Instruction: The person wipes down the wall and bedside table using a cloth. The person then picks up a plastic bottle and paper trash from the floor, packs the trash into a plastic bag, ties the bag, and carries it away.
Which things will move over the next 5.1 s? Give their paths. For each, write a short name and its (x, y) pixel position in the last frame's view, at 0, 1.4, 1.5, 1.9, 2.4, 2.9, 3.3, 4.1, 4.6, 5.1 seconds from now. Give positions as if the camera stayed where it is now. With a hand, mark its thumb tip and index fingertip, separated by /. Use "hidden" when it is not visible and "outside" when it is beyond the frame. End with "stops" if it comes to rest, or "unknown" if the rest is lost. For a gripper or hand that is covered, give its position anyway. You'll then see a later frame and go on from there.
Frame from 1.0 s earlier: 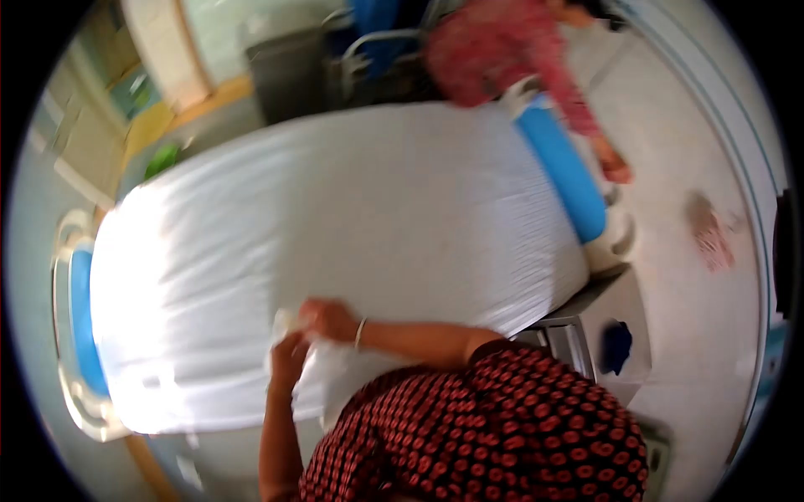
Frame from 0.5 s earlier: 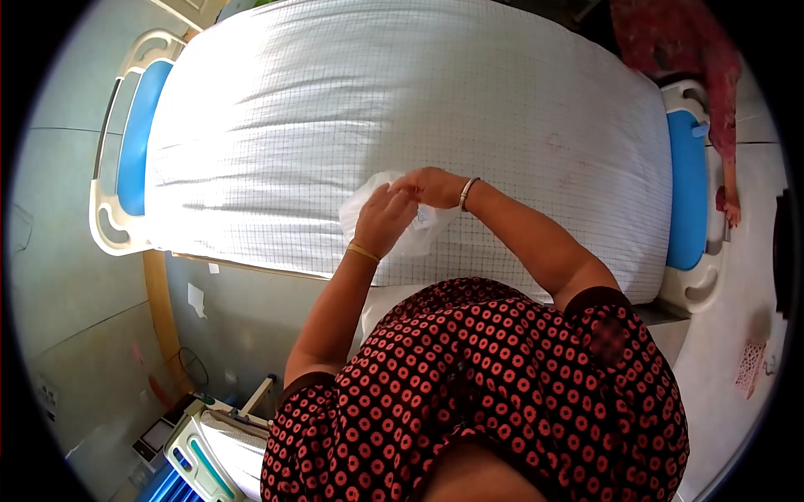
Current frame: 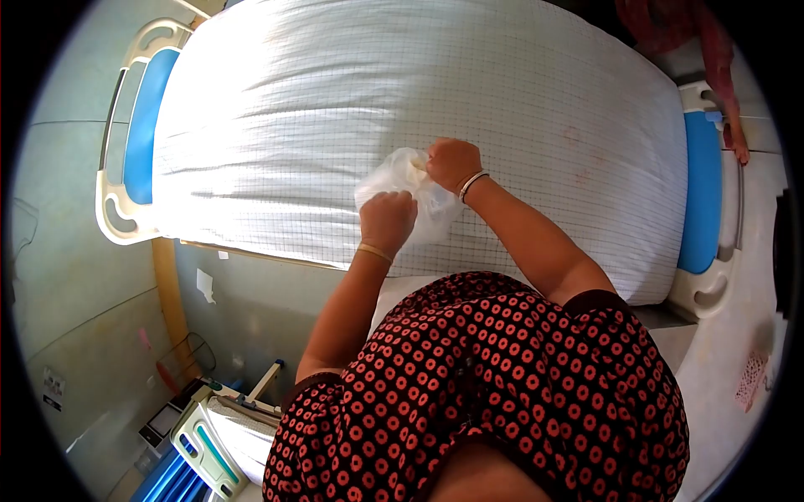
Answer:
translucent white plastic bag: (407, 196) (390, 188) (386, 187) (382, 192) (373, 201) (369, 205) (374, 203) (372, 200) (377, 201) (382, 203)
left hand: (415, 202)/(404, 209) (417, 200)/(416, 191) (417, 201)/(416, 192) (412, 198)/(413, 195) (417, 194)/(412, 197) (410, 193)/(404, 192) (408, 197)/(409, 191) (415, 205)/(417, 200) (412, 216)/(413, 211) (405, 210)/(407, 203)
right hand: (432, 163)/(434, 165) (423, 195)/(427, 193) (420, 195)/(425, 193) (415, 188)/(411, 188) (415, 182)/(420, 180) (414, 188)/(416, 184) (414, 190)/(419, 187) (412, 188)/(407, 186) (417, 197)/(415, 194) (416, 199)/(416, 194)

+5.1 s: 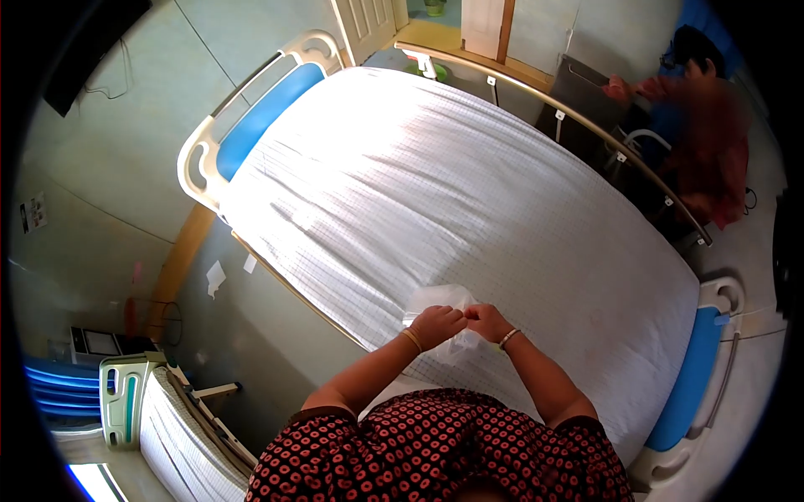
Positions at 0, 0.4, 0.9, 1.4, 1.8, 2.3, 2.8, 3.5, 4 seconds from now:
translucent white plastic bag: (440, 314) (440, 309) (446, 316) (439, 312) (426, 311) (307, 276) (180, 252) (169, 196) (192, 147)
left hand: (455, 327)/(460, 323) (452, 327)/(455, 329) (448, 327)/(446, 323) (386, 349)/(383, 348) (328, 367)/(327, 366) (239, 403)/(240, 404) (215, 358)/(217, 358) (181, 292)/(183, 294) (142, 153)/(142, 153)
right hand: (465, 323)/(465, 319) (464, 315)/(468, 315) (481, 315)/(482, 309) (462, 321)/(462, 318) (455, 314)/(451, 313) (324, 260)/(319, 260) (188, 237)/(186, 238) (174, 192)/(172, 192) (198, 143)/(197, 143)

